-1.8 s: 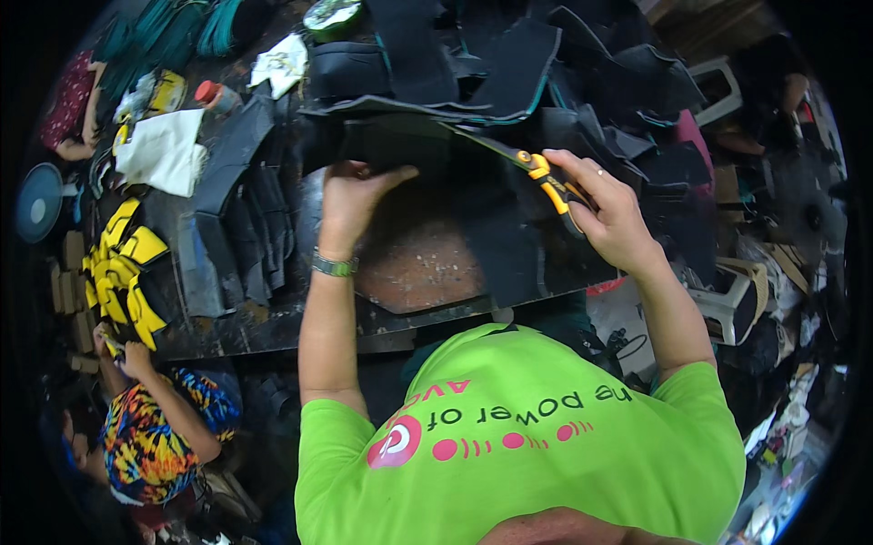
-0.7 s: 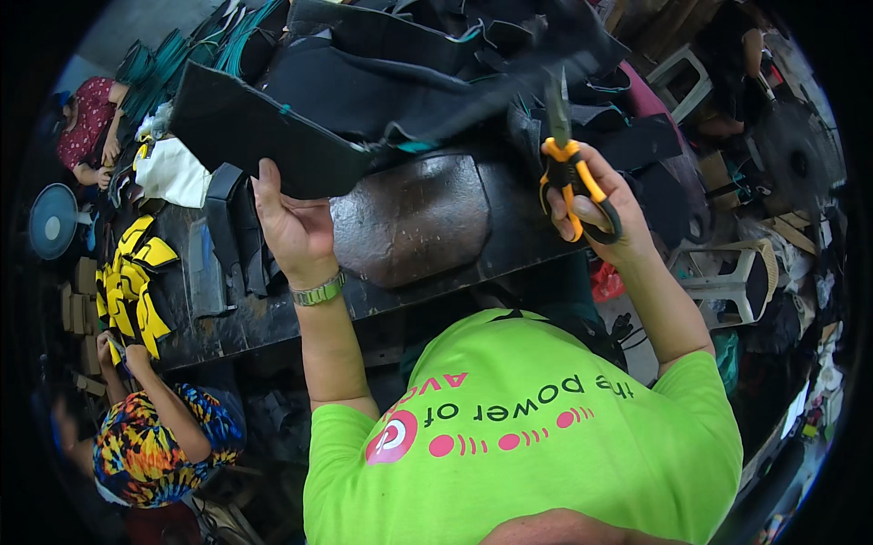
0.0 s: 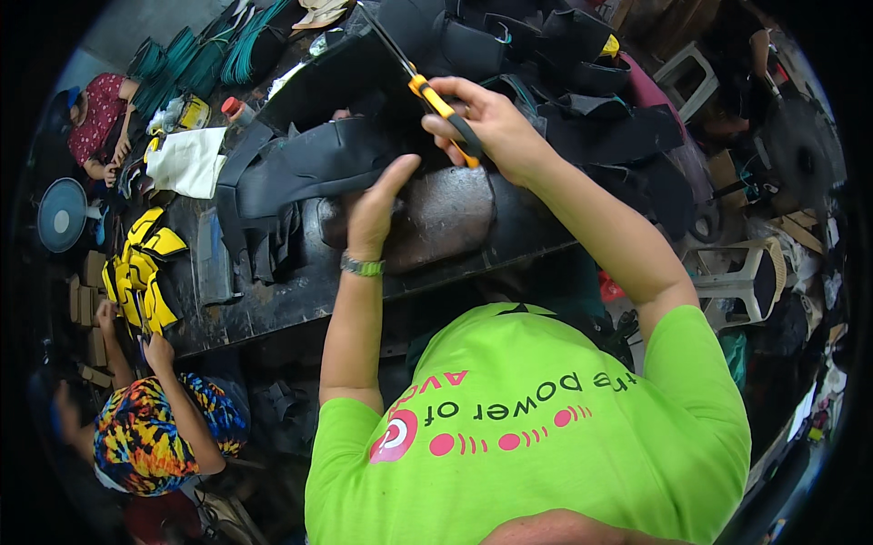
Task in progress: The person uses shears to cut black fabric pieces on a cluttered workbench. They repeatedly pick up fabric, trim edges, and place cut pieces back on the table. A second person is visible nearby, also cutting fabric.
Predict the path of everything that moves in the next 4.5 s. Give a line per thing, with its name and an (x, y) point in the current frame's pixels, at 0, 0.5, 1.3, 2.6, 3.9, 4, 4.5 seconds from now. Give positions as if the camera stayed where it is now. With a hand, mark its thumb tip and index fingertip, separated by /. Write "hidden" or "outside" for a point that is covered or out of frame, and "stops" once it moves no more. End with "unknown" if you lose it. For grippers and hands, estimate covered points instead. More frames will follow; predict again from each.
yellow and black shears: (423, 90) (458, 159) (450, 216) (431, 222) (452, 230) (452, 230) (444, 226)
black fabric panel with teal stitching: (311, 161) (284, 166) (309, 176) (320, 217) (340, 245) (340, 244) (335, 238)
left hand: (398, 160)/(361, 127) (255, 158)/(266, 120) (262, 193)/(269, 154) (272, 278)/(281, 239) (311, 301)/(315, 257) (311, 301)/(315, 256) (300, 296)/(307, 255)
right hand: (427, 128)/(423, 95) (488, 177)/(454, 167) (483, 225)/(441, 223) (456, 241)/(427, 232) (487, 248)/(445, 235) (489, 247)/(445, 234) (470, 248)/(441, 229)

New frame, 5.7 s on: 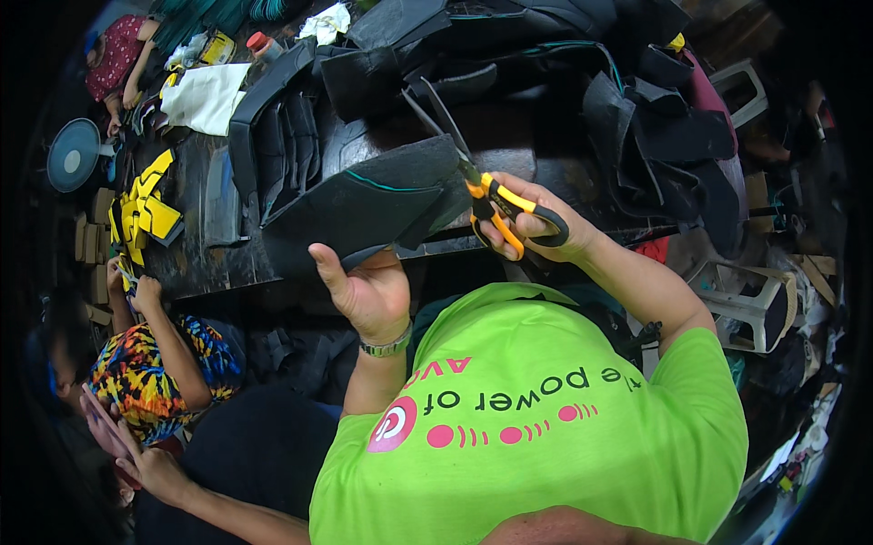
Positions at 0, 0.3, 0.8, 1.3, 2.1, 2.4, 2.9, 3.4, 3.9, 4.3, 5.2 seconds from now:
yellow and black shears: (482, 188) (482, 191) (490, 195) (514, 130) (525, 170) (513, 175) (473, 178) (473, 128) (422, 138) (453, 118) (490, 159)
black fabric panel with teal stitching: (368, 204) (315, 117) (277, 99) (254, 110) stops
black fabric panel: (363, 82) (363, 82) (363, 82) (383, 48) (407, 138) (400, 144) (380, 143) (310, 195) (378, 184) (398, 110) (413, 267)
black fabric panel: hidden hidden hidden hidden (332, 100) (332, 100) (332, 100) (332, 100) (332, 100) (332, 100) (376, 138)
left hand: (312, 255)/(326, 211) (347, 224)/(282, 171) (263, 130)/(233, 103) (400, 76)/(399, 57) (434, 157)/(418, 101) (427, 165)/(414, 106) (410, 160)/(370, 92) (267, 201)/(256, 187) (342, 197)/(349, 183) (371, 115)/(361, 125) (312, 171)/(320, 119)
right hand: (522, 219)/(473, 190) (515, 223)/(473, 190) (511, 227)/(484, 195) (534, 178)/(504, 134) (573, 213)/(519, 169) (568, 207)/(506, 171) (515, 213)/(469, 177) (480, 161)/(475, 136) (431, 172)/(426, 143) (459, 156)/(455, 121) (523, 203)/(480, 154)

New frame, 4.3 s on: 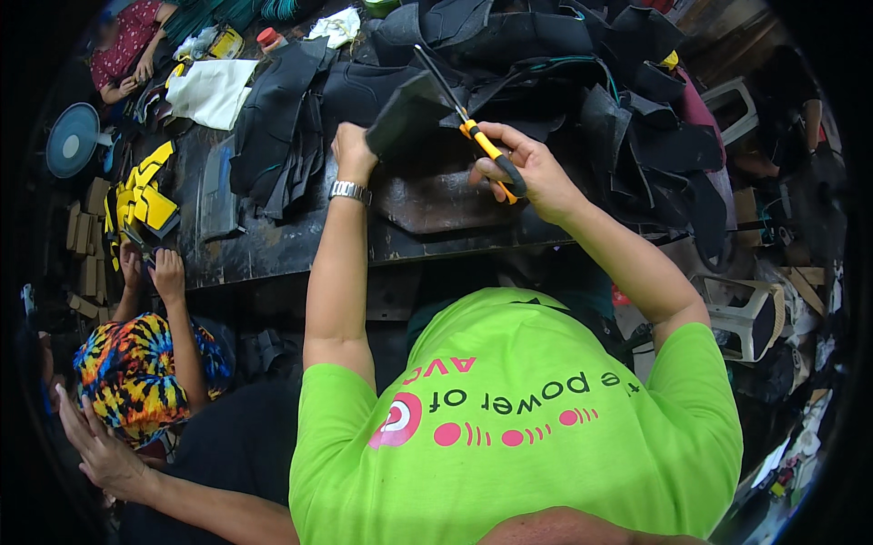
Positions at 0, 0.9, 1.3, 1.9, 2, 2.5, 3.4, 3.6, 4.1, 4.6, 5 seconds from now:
yellow and black shears: (471, 129) (513, 173) (506, 215) (632, 238) (659, 251) (606, 245) (550, 139) (532, 110) (512, 111) (548, 262) (550, 262)
black fabric panel: (406, 116) (430, 275) (433, 149) (545, 176) (569, 172) (494, 158) (407, 192) (380, 208) (418, 212) (421, 218) (420, 221)
black fabric panel: (360, 93) (402, 144) (485, 142) (586, 154) (604, 154) (547, 163) (486, 170) (496, 169) (493, 186) (487, 183) (485, 185)
left hand: (380, 119)/(369, 129) (335, 172)/(341, 121) (429, 199)/(394, 64) (530, 144)/(541, 92) (553, 142)/(563, 86) (485, 142)/(479, 94) (425, 158)/(419, 135) (412, 187)/(412, 148) (392, 192)/(431, 126) (395, 207)/(420, 147) (397, 209)/(412, 155)
right hand: (477, 167)/(470, 132) (544, 216)/(501, 168) (534, 265)/(498, 207) (669, 290)/(609, 231) (703, 306)/(627, 246) (661, 282)/(577, 251) (525, 221)/(522, 145) (521, 172)/(512, 106) (508, 162)/(515, 98) (565, 320)/(535, 284) (555, 318)/(541, 287)

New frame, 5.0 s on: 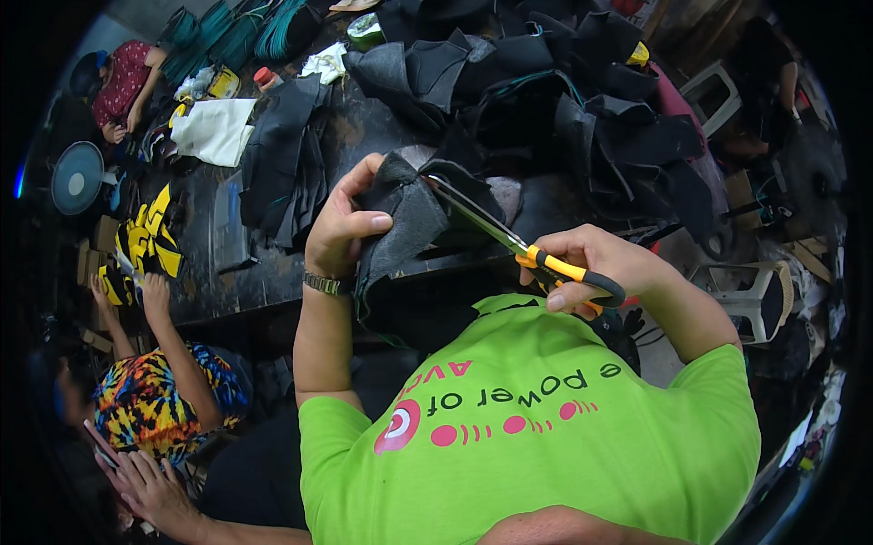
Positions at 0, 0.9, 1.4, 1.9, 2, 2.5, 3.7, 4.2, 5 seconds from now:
yellow and black shears: (532, 258) (481, 160) (505, 110) (486, 130) (488, 133) (503, 147) (476, 122) (490, 124) (448, 218)
black fabric panel: (401, 222) (426, 191) (440, 193) (289, 144) stops
black fabric panel: (464, 193) (458, 218) (453, 198) (448, 178) (448, 178) (362, 212) (401, 257) (445, 279) (422, 286)
black fabric panel with teal edge: hidden hidden hidden hidden hidden (444, 152) (449, 128) (468, 129) (463, 142)
left hand: (388, 222)/(397, 175) (434, 164)/(424, 133) (419, 284)/(389, 214) (293, 136)/(261, 106) (311, 140)/(276, 102) (319, 253)/(335, 236) (446, 187)/(414, 134) (448, 208)/(449, 179) (422, 201)/(412, 174)
right hand: (542, 307)/(529, 283) (469, 195)/(465, 189) (478, 144)/(475, 126) (470, 173)/(458, 152) (474, 178)/(459, 156) (507, 197)/(479, 176) (462, 163)/(472, 124) (472, 165)/(477, 133) (479, 264)/(458, 211)

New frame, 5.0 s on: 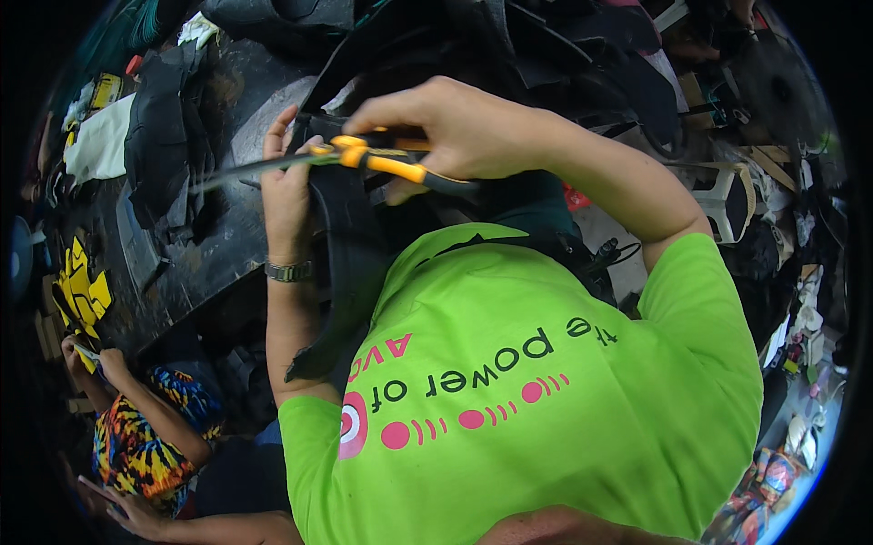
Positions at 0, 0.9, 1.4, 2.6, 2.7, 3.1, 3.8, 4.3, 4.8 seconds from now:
yellow and black shears: (348, 154) (522, 137) (518, 121) (487, 109) (487, 109) (487, 109) (480, 94) (486, 104) (494, 118)
black fabric panel: (344, 238) (355, 208) (347, 213) (347, 213) (347, 213) (347, 213) (363, 205) (360, 187) (355, 175)
black fabric panel with teal edge: (348, 61) (348, 61) (348, 61) (348, 61) (348, 61) (348, 61) (348, 61) (361, 73) (367, 66)
left hand: (319, 140)/(303, 112) (334, 260)/(314, 209) (275, 293)/(269, 275) (156, 319)/(155, 317) (146, 321)/(144, 320) (224, 339)/(221, 337) (343, 181)/(319, 161) (337, 166)/(331, 157) (338, 147)/(334, 130)
right hand: (397, 205)/(357, 143) (549, 162)/(528, 123) (540, 147)/(526, 110) (538, 268)/(526, 250) (538, 267)/(531, 252) (565, 288)/(568, 280) (493, 130)/(490, 110) (510, 125)/(481, 92) (516, 143)/(510, 133)

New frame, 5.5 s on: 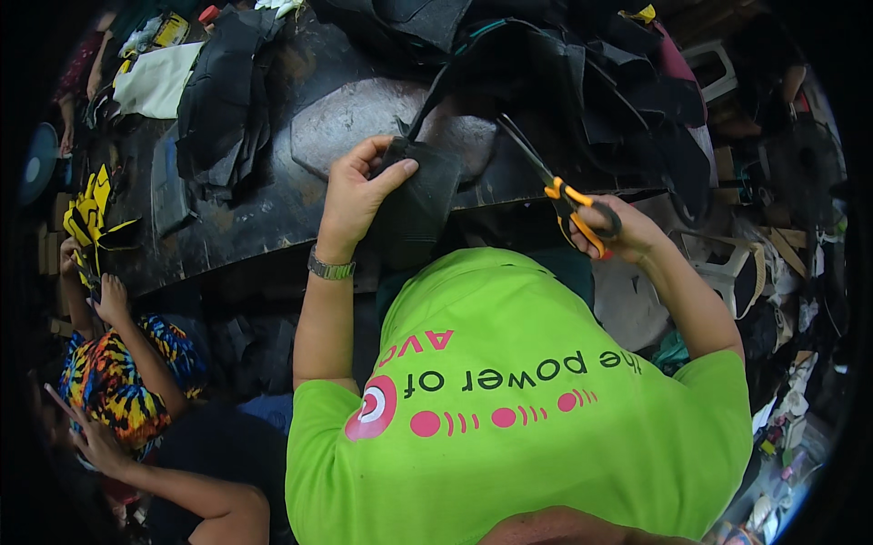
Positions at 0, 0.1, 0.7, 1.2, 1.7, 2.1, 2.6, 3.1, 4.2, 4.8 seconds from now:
yellow and black shears: (559, 192) (554, 212) (504, 175) (504, 176) (487, 181) (457, 194) (464, 205) (452, 187) (435, 82) (498, 69)
black fabric panel: (416, 198) (416, 201) (400, 207) (401, 207) (412, 214) (404, 206) (411, 214) (422, 219) (240, 77) (228, 76)
black fabric panel with teal edge: (447, 75) (449, 78) (442, 86) (442, 87) (447, 90) (440, 91) (441, 95) (418, 74) (418, 74) (426, 64)
left hand: (412, 164)/(410, 146) (411, 167)/(404, 150) (398, 174)/(396, 168) (400, 180)/(399, 172) (410, 190)/(411, 176) (397, 184)/(400, 173) (403, 192)/(406, 182) (416, 194)/(418, 183) (215, 63)/(191, 56) (383, 40)/(365, 41)
right hand: (571, 211)/(570, 222) (571, 242)/(574, 234) (538, 221)/(548, 191) (542, 219)/(548, 189) (517, 216)/(532, 202) (483, 210)/(472, 227) (477, 225)/(471, 231) (465, 235)/(469, 217) (414, 150)/(419, 120) (488, 113)/(506, 99)

